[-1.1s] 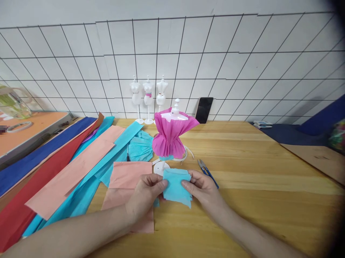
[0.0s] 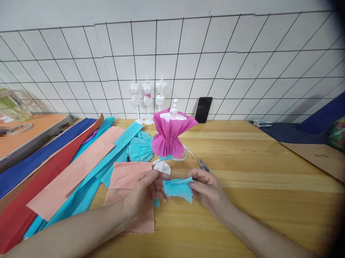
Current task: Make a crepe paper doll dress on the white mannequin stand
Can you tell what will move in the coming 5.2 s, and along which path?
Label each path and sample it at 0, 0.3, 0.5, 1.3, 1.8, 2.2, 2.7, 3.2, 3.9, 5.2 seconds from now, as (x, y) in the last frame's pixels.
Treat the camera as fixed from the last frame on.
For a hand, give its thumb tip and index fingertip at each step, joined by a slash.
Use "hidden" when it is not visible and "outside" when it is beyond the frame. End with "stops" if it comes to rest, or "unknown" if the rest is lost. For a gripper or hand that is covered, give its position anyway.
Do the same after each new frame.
small light blue crepe paper piece: (178, 188) (177, 189) (176, 192) (175, 185) (175, 181) (176, 189) (176, 194) (170, 184) (175, 190) (172, 188)
blue-handled thread snips: (205, 168) (205, 168) (205, 168) (205, 168) (205, 168) (205, 168) (208, 169) (210, 170) (193, 189) (193, 186)
left hand: (160, 171)/(169, 179) (160, 170)/(169, 184) (171, 178)/(169, 192) (173, 181)/(166, 187) (171, 179)/(167, 185) (174, 180)/(170, 192) (180, 192)/(174, 200) (172, 182)/(170, 189) (184, 199)/(180, 190) (175, 183)/(168, 190)
right hand: (187, 181)/(187, 181) (186, 184)/(185, 185) (188, 184)/(182, 185) (183, 181)/(178, 176) (186, 176)/(180, 179) (179, 182)/(181, 189) (192, 175)/(191, 173) (213, 176)/(215, 178) (177, 189)/(185, 195) (187, 187)/(191, 200)

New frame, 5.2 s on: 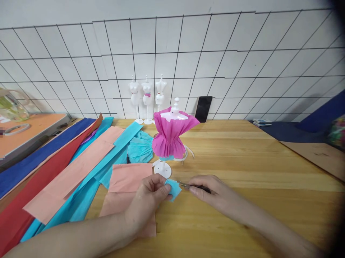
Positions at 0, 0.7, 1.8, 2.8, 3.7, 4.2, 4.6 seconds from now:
small light blue crepe paper piece: (173, 189) (175, 191) (175, 192) (175, 193) (177, 196) stops
blue-handled thread snips: (195, 187) (193, 191) (194, 192) (193, 192) stops
left hand: (176, 184)/(169, 191) (177, 187)/(170, 194) (177, 187)/(171, 194) (177, 189)/(172, 196) (179, 192)/(174, 199) stops
right hand: (188, 188)/(192, 201) (184, 192)/(196, 203) (184, 191)/(197, 204) (182, 191)/(195, 205) (181, 192)/(195, 205) stops

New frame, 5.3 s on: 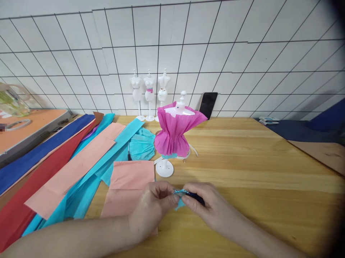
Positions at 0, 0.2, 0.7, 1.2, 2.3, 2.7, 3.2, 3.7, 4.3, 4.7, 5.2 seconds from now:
small light blue crepe paper piece: (180, 199) (180, 200) (178, 194) (176, 193) (181, 194) (175, 187) (174, 183) (178, 189) (177, 191) (176, 191) (178, 195)
blue-handled thread snips: (192, 196) (193, 196) (217, 167) (207, 183) (213, 178) (213, 178) (217, 170) (210, 194) (213, 180) (197, 177) (195, 193)
left hand: (183, 196)/(179, 204) (184, 196)/(180, 203) (181, 188)/(173, 193) (178, 183)/(172, 188) (189, 197)/(186, 199) (179, 186)/(178, 190) (176, 182)/(178, 185) (180, 191)/(177, 193) (179, 186)/(179, 192) (179, 186)/(179, 194) (182, 193)/(186, 196)
right hand: (181, 195)/(194, 207) (181, 194)/(194, 206) (212, 157)/(202, 165) (210, 181)/(208, 180) (179, 183)/(185, 189) (227, 177)/(212, 177) (202, 183)/(198, 175) (183, 196)/(194, 200) (193, 182)/(191, 178) (199, 181)/(188, 179) (190, 194)/(192, 202)

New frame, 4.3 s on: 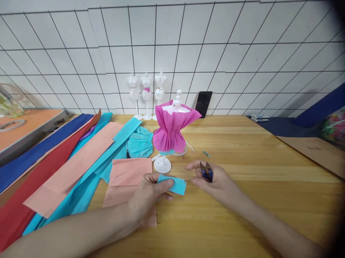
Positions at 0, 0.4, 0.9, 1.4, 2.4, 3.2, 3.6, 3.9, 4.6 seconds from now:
small light blue crepe paper piece: (175, 185) (174, 185) (175, 188) (176, 189) (180, 189) (177, 191) (182, 201) stops
blue-handled thread snips: (206, 172) (193, 170) (191, 184) (192, 183) (204, 177) (197, 183) (202, 188) stops
left hand: (176, 180)/(177, 186) (176, 180)/(176, 188) (179, 186)/(183, 189) (180, 185)/(182, 195) (177, 182)/(173, 194) (177, 182)/(172, 187) (182, 192)/(176, 198) (182, 196)/(178, 203) (184, 192)/(176, 209)
right hand: (189, 177)/(188, 173) (195, 175)/(185, 174) (187, 188)/(189, 195) (182, 191)/(189, 190) (189, 181)/(186, 182) (184, 190)/(187, 189) (184, 186)/(182, 188) (183, 188)/(177, 182) (181, 189)/(186, 196)

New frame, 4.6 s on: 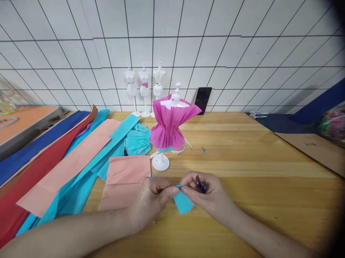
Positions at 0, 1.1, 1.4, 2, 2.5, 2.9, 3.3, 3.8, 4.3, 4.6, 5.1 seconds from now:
small light blue crepe paper piece: (183, 200) (174, 182) (170, 177) (169, 174) (170, 177) stops
blue-handled thread snips: (201, 185) (197, 184) (194, 178) stops
left hand: (182, 190)/(174, 207) (176, 179)/(176, 189) (173, 175)/(175, 179) (169, 172)/(171, 176) (172, 176)/(176, 179) stops
right hand: (179, 187)/(184, 193) (182, 185)/(189, 192) (184, 180)/(188, 186) (191, 178)/(193, 187) (188, 181)/(194, 191) (188, 181)/(196, 191) (187, 181)/(197, 192) (188, 179)/(199, 190) (188, 179)/(199, 191) (187, 177)/(201, 191) (188, 179)/(196, 190)

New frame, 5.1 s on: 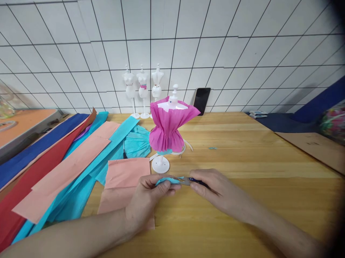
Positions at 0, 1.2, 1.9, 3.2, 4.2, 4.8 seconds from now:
small light blue crepe paper piece: (169, 181) (169, 185) (171, 188) (170, 190) (171, 194) (171, 194)
blue-handled thread snips: (193, 181) (187, 185) (188, 186) (188, 188) (188, 191) (187, 191)
left hand: (173, 181)/(178, 182) (176, 185)/(182, 184) (180, 191)/(187, 188) (180, 192)/(188, 191) (183, 198)/(191, 201) (182, 197)/(189, 204)
right hand: (189, 182)/(197, 193) (185, 184)/(201, 197) (184, 188)/(196, 199) (184, 189)/(197, 201) (184, 194)/(195, 203) (183, 194)/(195, 204)

